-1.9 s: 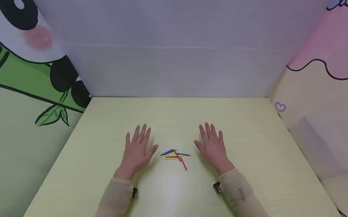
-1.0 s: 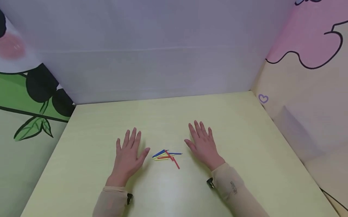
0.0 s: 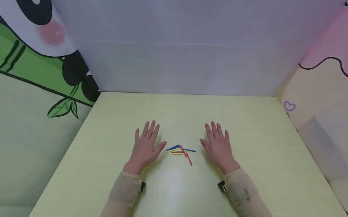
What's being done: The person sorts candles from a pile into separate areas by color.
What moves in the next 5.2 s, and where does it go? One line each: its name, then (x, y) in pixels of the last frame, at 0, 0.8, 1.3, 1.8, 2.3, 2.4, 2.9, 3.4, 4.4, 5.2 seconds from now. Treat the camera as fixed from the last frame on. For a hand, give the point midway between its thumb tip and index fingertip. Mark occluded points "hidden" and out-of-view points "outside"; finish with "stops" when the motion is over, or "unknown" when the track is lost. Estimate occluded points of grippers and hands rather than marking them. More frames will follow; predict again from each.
red candle: (189, 159) (189, 159) (189, 159) (189, 159) (189, 159) (189, 159) (188, 159) (189, 157) (189, 157) (189, 151)
right hand: (198, 132) (197, 132) (197, 133) (193, 141) (187, 156) (186, 158) (185, 164) (187, 163) (190, 161) (191, 153)

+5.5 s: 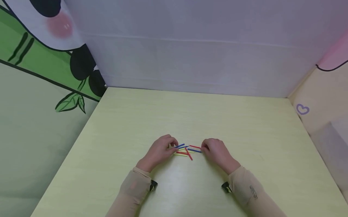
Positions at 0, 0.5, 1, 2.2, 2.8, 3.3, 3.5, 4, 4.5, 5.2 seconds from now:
red candle: (196, 146) (194, 140) (192, 135) (190, 126) (188, 127) stops
red candle: (189, 154) (189, 154) (189, 154) (189, 154) (191, 151) (192, 152) (192, 152) (192, 150) (191, 144) (188, 136)
left hand: (173, 148) (174, 148) (176, 148) (181, 145) (182, 146) (182, 148) (182, 149) (182, 147) (181, 143) (177, 136)
right hand: (197, 149) (195, 142) (193, 137) (190, 127) (189, 128) (189, 129) (189, 129) (189, 129) (190, 130) (190, 135)

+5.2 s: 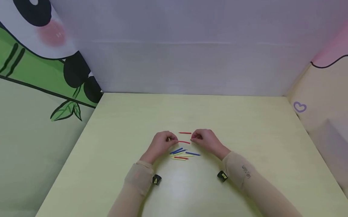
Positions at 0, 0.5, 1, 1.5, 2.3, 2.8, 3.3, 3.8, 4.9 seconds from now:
red candle: (184, 142) (183, 138) (184, 138) stops
left hand: (173, 141) (173, 138) (173, 137) (174, 135) stops
right hand: (187, 140) (188, 144) (186, 146) (186, 148) (184, 152) (183, 153) (182, 155) (182, 157) (183, 159)

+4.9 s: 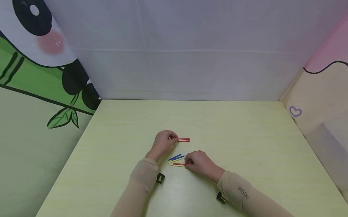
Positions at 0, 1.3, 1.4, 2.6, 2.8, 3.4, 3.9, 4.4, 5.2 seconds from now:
red candle: (180, 164) (180, 165) (179, 165) (181, 155) (182, 152) (182, 147) (183, 144) (183, 141) (183, 138)
left hand: (173, 139) (170, 148) (169, 149) (166, 162) (166, 164) (166, 167) stops
right hand: (181, 165) (182, 165) (181, 165) (182, 156) (183, 154) (183, 148) (184, 145) (185, 142) (184, 139)

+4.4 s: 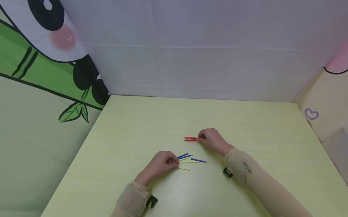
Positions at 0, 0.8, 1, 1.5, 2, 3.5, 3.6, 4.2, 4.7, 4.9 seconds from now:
yellow candle: (183, 169) (183, 169) (183, 169) (183, 169) (184, 169) (183, 166) (183, 166) (182, 163) (181, 160) (180, 160)
left hand: (173, 164) (173, 165) (173, 166) (172, 166) (172, 166) (172, 164) (172, 164) (170, 162) (169, 160) (168, 159)

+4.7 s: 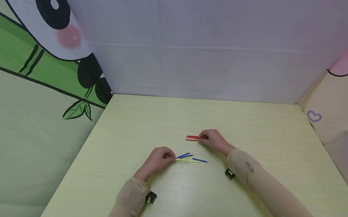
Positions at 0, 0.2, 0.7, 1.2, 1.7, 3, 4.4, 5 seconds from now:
yellow candle: (182, 160) (182, 159) (181, 157) (180, 156) (179, 153) (175, 147) (172, 145) (172, 145)
left hand: (171, 159) (170, 158) (169, 156) (168, 155) (167, 153) (165, 147) (162, 144) (162, 145)
right hand: (193, 141) (193, 142) (192, 146) (192, 150) (193, 153) (192, 160) stops

